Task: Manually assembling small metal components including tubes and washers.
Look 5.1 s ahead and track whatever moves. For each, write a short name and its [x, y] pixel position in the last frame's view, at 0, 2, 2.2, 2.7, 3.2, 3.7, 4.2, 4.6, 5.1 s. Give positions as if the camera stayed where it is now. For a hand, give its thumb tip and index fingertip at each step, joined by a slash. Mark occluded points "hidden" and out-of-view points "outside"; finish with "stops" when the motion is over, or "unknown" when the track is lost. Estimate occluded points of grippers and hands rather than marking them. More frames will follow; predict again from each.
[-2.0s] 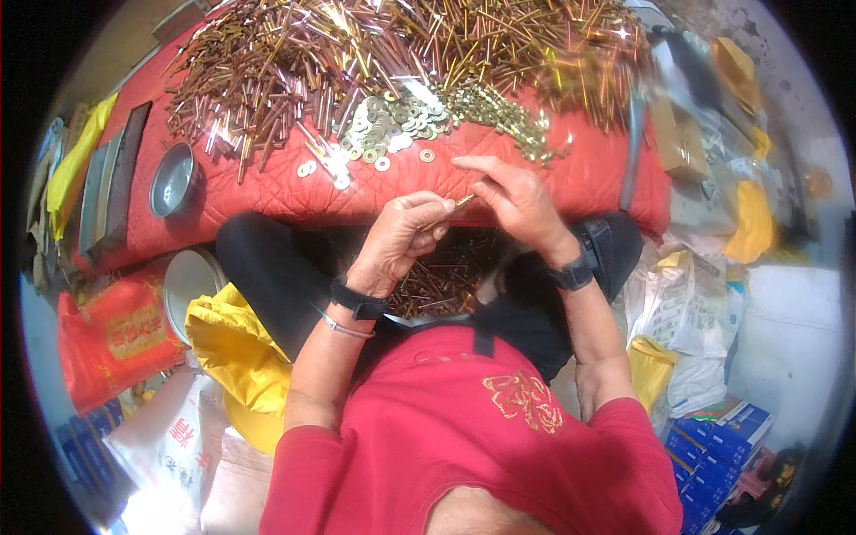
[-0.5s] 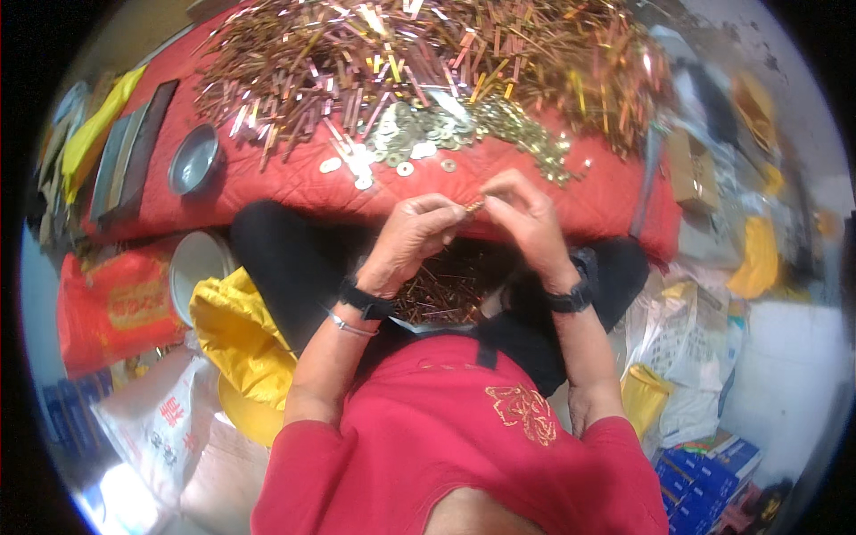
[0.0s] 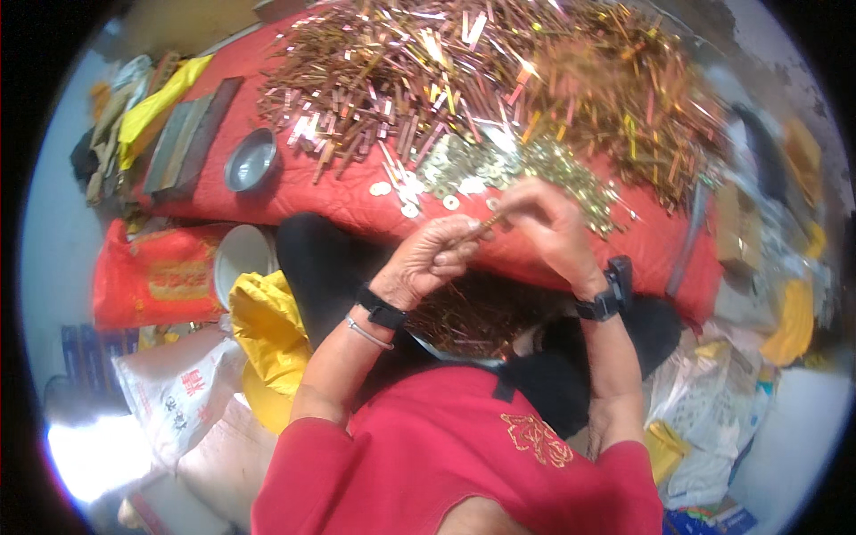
copper-coloured sleeve bolt assembly: [487, 223] [495, 251] [500, 243] [493, 238] [489, 297] hidden hidden hidden hidden
handful of copper tubes: hidden hidden hidden hidden hidden hidden [443, 77] [404, 125] [429, 146]
left hand: [471, 224]/[479, 233] [489, 244]/[491, 252] [492, 242]/[493, 250] [482, 236]/[483, 242] [484, 261]/[481, 249] [460, 114]/[498, 96] [438, 106]/[447, 97] [405, 114]/[412, 107] [432, 137]/[436, 128]
right hand: [509, 216]/[507, 206] [508, 230]/[503, 202] [510, 231]/[506, 200] [503, 234]/[497, 211] [505, 249]/[501, 224] [520, 236]/[524, 227] [548, 169]/[545, 160] [534, 136]/[528, 131] [552, 210]/[556, 204]

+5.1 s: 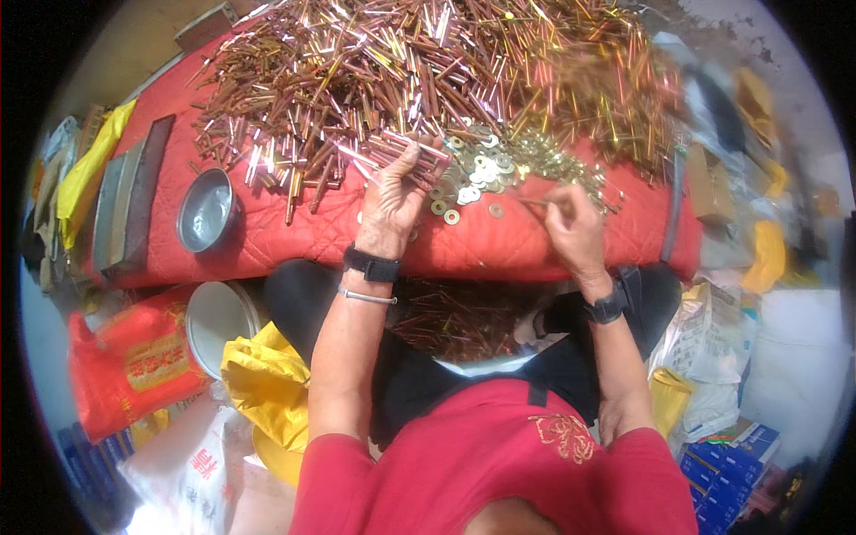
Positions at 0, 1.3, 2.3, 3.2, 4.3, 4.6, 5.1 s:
handful of copper tubes: [409, 158] [416, 180] [413, 183] [424, 188] [436, 189] stops
long copper-coloured bolt: [535, 202] [513, 214] [461, 172] [441, 175] [468, 179] [470, 189] [485, 197]
left hand: [412, 147]/[412, 137] [418, 161]/[420, 153] [415, 165]/[416, 155] [437, 178]/[434, 163] [449, 185]/[464, 196] [456, 189]/[473, 202] [465, 198]/[479, 212]
right hand: [552, 205]/[554, 199] [511, 214]/[507, 209] [480, 185]/[473, 169] [460, 170]/[464, 158] [496, 166]/[491, 161] [493, 172]/[488, 163] [505, 190]/[502, 181]

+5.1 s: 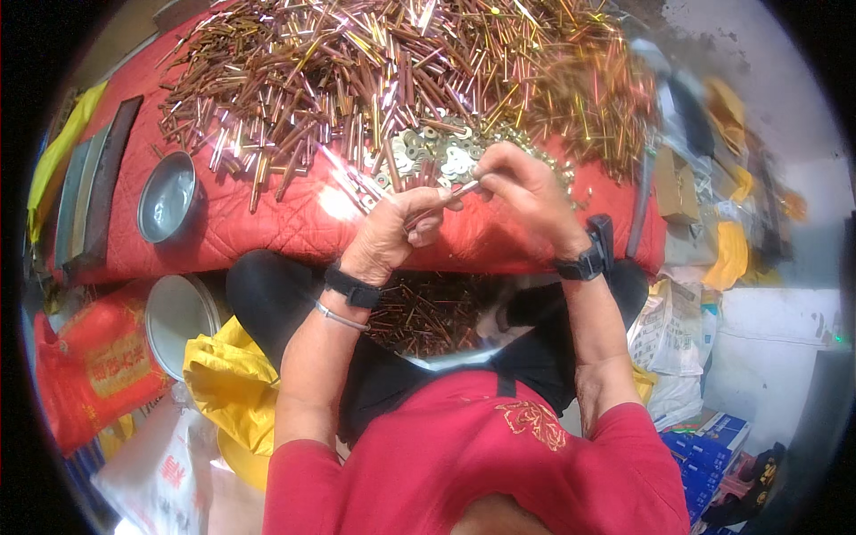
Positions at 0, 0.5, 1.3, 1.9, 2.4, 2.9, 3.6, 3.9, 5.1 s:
handful of copper tubes: [415, 183] [417, 181] [419, 179] [421, 179] [418, 178] [420, 185] [429, 190] [410, 178] [374, 178]
long copper-coloured bolt: [461, 190] [463, 188] [464, 192] [466, 196] [462, 194] [463, 201] [472, 216] hidden hidden
left hand: [440, 190]/[454, 205] [449, 186]/[452, 195] [451, 192]/[458, 201] [450, 192]/[460, 204] [449, 192]/[458, 204] [450, 200]/[459, 212] [465, 212]/[461, 225] [433, 178]/[442, 193] [377, 154]/[390, 151]
right hand: [482, 183]/[479, 174] [483, 172]/[482, 180] [482, 163]/[476, 131] [480, 172]/[474, 135] [482, 175]/[479, 144] [484, 183]/[479, 147] [482, 201]/[468, 188] [498, 167]/[494, 159] [489, 206]/[493, 200]

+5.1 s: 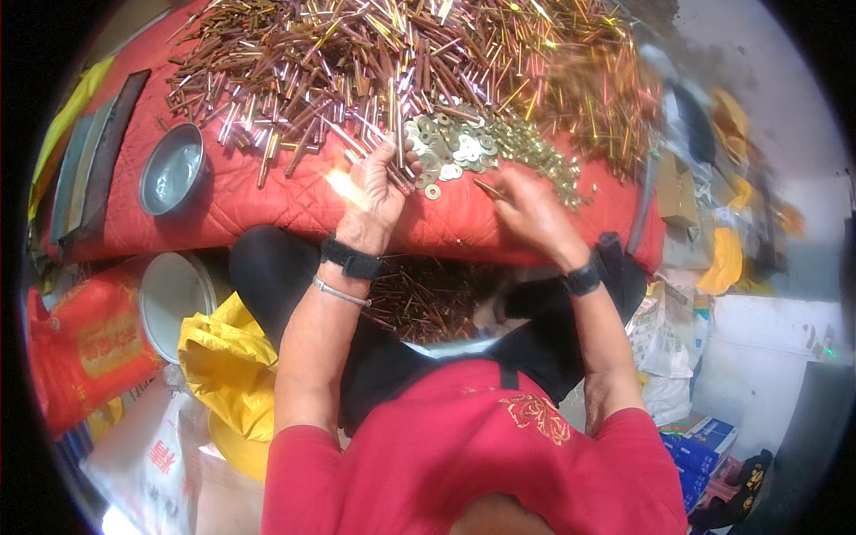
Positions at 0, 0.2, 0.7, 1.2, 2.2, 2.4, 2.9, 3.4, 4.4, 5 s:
handful of copper tubes: [384, 160] [385, 162] [382, 160] [408, 151] [398, 152] [403, 158] [414, 172] [419, 162] [419, 153] [426, 155]
long copper-coloured bolt: [490, 190] [470, 167] [513, 176] [505, 180] [453, 159] [443, 161] [420, 163] [464, 162] [479, 170] [479, 181]
left hand: [388, 137]/[401, 135] [388, 134]/[401, 134] [387, 129]/[400, 130] [412, 135]/[420, 132] [394, 134]/[400, 133] [422, 149]/[428, 145] [414, 151]/[427, 160] [454, 164]/[456, 166] [466, 176]/[468, 179] [471, 173]/[469, 188]
right hand: [496, 194]/[501, 189] [478, 181]/[475, 165] [521, 183]/[516, 171] [509, 182]/[507, 180] [473, 144]/[472, 134] [440, 131]/[442, 114] [534, 172]/[540, 170] [499, 143]/[492, 141] [501, 150]/[497, 118] [495, 161]/[493, 131]

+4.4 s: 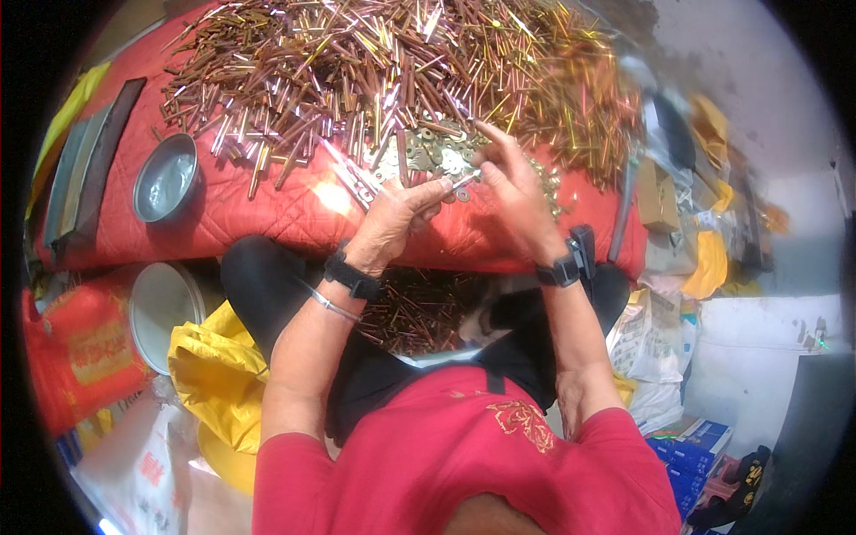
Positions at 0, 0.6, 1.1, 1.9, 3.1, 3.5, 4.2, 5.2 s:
handful of copper tubes: [404, 166] [410, 167] [409, 167] [412, 170] [389, 184] [394, 181] stops
long copper-coloured bolt: hidden hidden hidden hidden [472, 179] [473, 197] [448, 183] [403, 167]
left hand: [449, 188]/[451, 190] [454, 184]/[452, 199] [453, 184]/[451, 199] [456, 197]/[453, 205] [401, 164]/[412, 164] [405, 163]/[411, 162] [397, 160]/[409, 161] [394, 164]/[413, 173]
right hand: [483, 162]/[479, 131] [477, 173]/[474, 144] [476, 173]/[477, 146] [476, 178]/[468, 166] [487, 176]/[481, 169] [478, 201]/[474, 198] [458, 191]/[453, 180] [516, 179]/[521, 172]

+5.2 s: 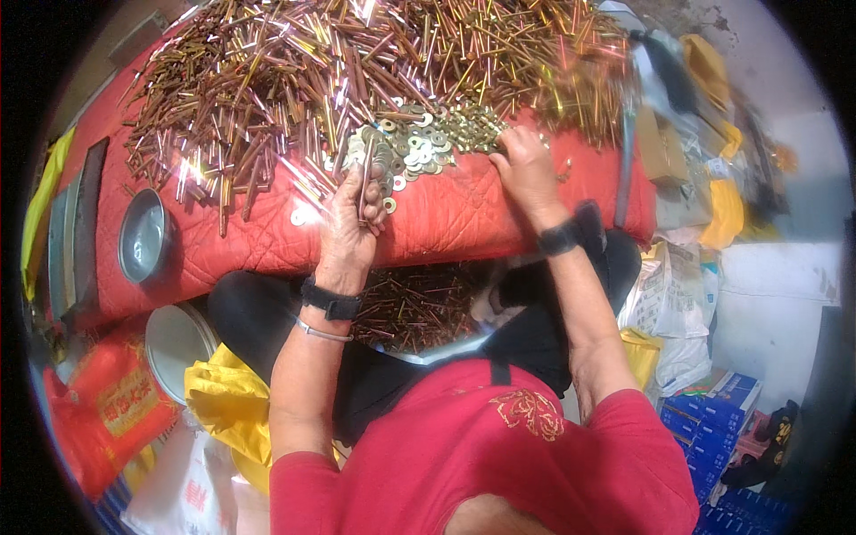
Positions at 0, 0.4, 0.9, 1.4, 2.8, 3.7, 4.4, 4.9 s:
handful of copper tubes: [365, 181] [379, 185] [367, 171] [379, 167] [396, 172] stops
long copper-coloured bolt: [366, 167] [391, 169] [413, 175] [427, 177] [438, 186] [433, 190] [439, 189] [431, 197]
left hand: [356, 166]/[379, 170] [378, 167]/[396, 176] [402, 173]/[416, 182] [415, 179]/[422, 195] [424, 189]/[429, 208] [422, 185]/[427, 206] [423, 188]/[429, 211] [421, 192]/[424, 213]
right hand: [498, 151]/[502, 143] [479, 156]/[477, 149] [443, 151]/[433, 138] [447, 157]/[440, 148] [460, 167]/[455, 171] [446, 169]/[454, 170] [454, 165]/[463, 172] [441, 180]/[451, 178]

